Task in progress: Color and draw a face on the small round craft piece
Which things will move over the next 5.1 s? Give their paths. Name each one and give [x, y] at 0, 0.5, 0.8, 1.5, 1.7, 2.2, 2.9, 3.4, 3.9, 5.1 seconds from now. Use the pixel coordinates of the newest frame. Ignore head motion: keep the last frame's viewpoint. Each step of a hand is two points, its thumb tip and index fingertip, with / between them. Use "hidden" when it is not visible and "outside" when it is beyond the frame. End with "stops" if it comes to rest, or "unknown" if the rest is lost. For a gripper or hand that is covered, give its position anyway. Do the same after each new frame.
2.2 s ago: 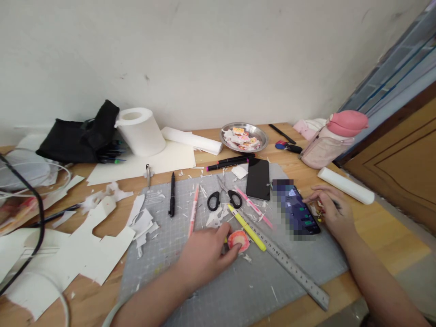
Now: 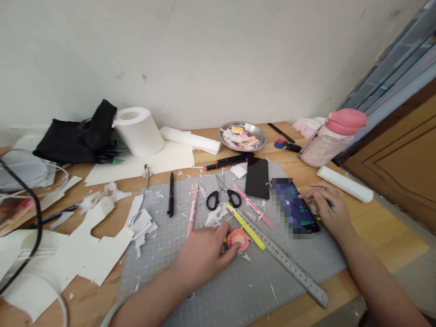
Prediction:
short dark pen: [328, 202] [326, 200] [331, 203] [327, 201] [331, 202] [324, 198] [314, 193] [333, 208] [327, 209] [318, 201]
right hand: [312, 193]/[305, 201] [313, 194]/[307, 202] [314, 195]/[308, 204] [312, 193]/[305, 200] [316, 193]/[309, 202] [289, 183]/[279, 184] [300, 186]/[293, 195] [313, 200]/[304, 209] [309, 202]/[302, 211] [303, 193]/[299, 202]

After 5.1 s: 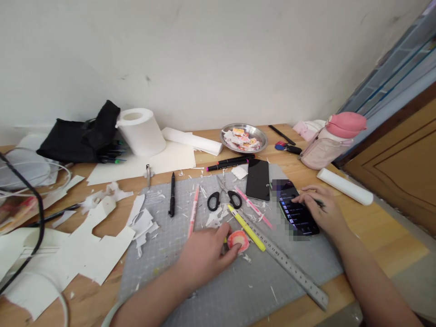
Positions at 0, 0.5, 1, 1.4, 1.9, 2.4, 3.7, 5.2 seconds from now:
short dark pen: [319, 203] [319, 201] [337, 207] [349, 236] [349, 237] [325, 227] [331, 220] [339, 234]
right hand: [304, 195]/[299, 203] [305, 192]/[297, 197] [320, 197]/[310, 203] [330, 222]/[323, 232] [329, 223]/[322, 232] [311, 215]/[300, 213] [320, 208]/[307, 208] [322, 220]/[313, 227]

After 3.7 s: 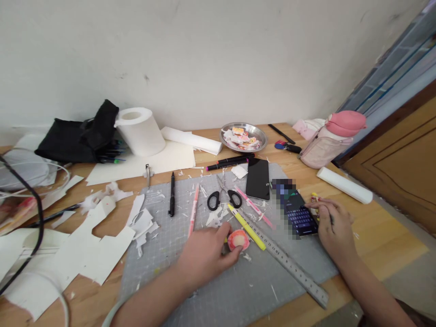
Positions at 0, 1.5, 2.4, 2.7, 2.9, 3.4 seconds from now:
short dark pen: [331, 219] [339, 233] [347, 240] [353, 237] [352, 234] hidden
right hand: [320, 207]/[307, 207] [321, 219]/[312, 226] [324, 226]/[316, 234] [332, 222]/[324, 235] [334, 221]/[325, 234] [291, 230]/[306, 203]

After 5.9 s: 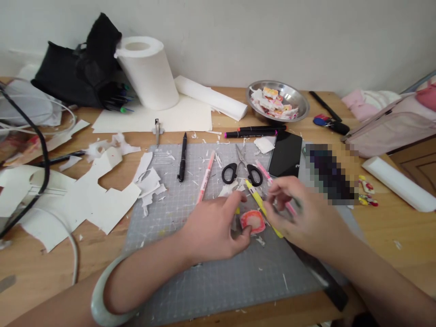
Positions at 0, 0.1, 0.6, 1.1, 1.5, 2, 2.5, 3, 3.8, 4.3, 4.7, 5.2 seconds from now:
yellow highlighter: [263, 208] [263, 203] [295, 220] [317, 226] [331, 221] [374, 203] [380, 206] [377, 205] [398, 218] [385, 230] [306, 229] [294, 225]
short dark pen: [296, 203] [298, 203] [306, 198] [298, 214] [315, 205] hidden hidden hidden hidden hidden [291, 214] [280, 216]
left hand: [246, 226]/[243, 207] [251, 231]/[242, 216] [252, 231]/[242, 222] [246, 226]/[237, 220] stops
right hand: [265, 216]/[268, 202] [261, 211]/[266, 200] [272, 203]/[266, 197] [277, 221]/[284, 226] [288, 207]/[292, 207] [355, 181]/[341, 179] [360, 182]/[343, 184] [354, 180]/[340, 178] [375, 190]/[360, 188] [355, 203]/[339, 200] [264, 212]/[270, 219] [257, 217]/[270, 224]

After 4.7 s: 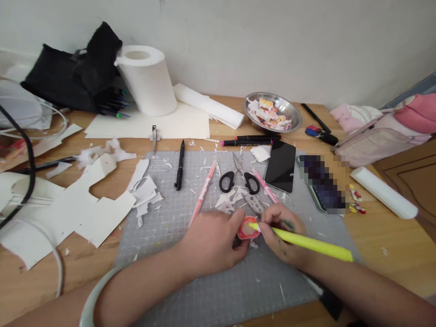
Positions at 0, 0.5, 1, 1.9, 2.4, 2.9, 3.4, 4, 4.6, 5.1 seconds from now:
yellow highlighter: [301, 241] [290, 236] [291, 233] [289, 228] [289, 233] [293, 230] [294, 228] [296, 227] [297, 221] [297, 221]
short dark pen: [287, 225] [276, 226] [277, 224] [277, 218] [275, 224] [280, 221] [281, 220] [282, 218] [285, 213] [285, 214]
right hand: [261, 223]/[267, 231] [254, 228]/[267, 235] [250, 225]/[264, 230] [253, 223]/[267, 228] [256, 222]/[271, 227] [259, 220]/[274, 226] stops

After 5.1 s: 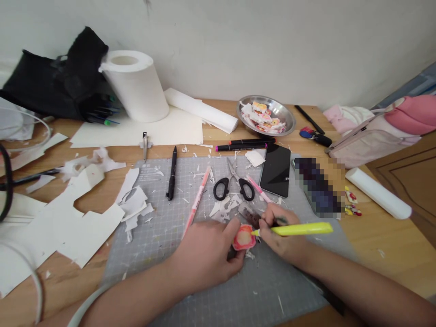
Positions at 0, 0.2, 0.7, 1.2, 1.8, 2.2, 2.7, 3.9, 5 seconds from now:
yellow highlighter: [293, 230] [295, 238] [294, 239] [294, 240] [294, 244] [294, 252] [290, 261] [290, 258] [295, 239]
short dark pen: [280, 222] [281, 228] [281, 228] [280, 229] [280, 233] [275, 240] hidden hidden [280, 228]
right hand: [258, 231]/[273, 237] [259, 232]/[274, 239] [257, 233]/[272, 241] [257, 233]/[272, 242] [259, 231]/[273, 240] [256, 231]/[271, 242] [251, 236]/[263, 247] [252, 236]/[265, 245] [259, 228]/[274, 237]

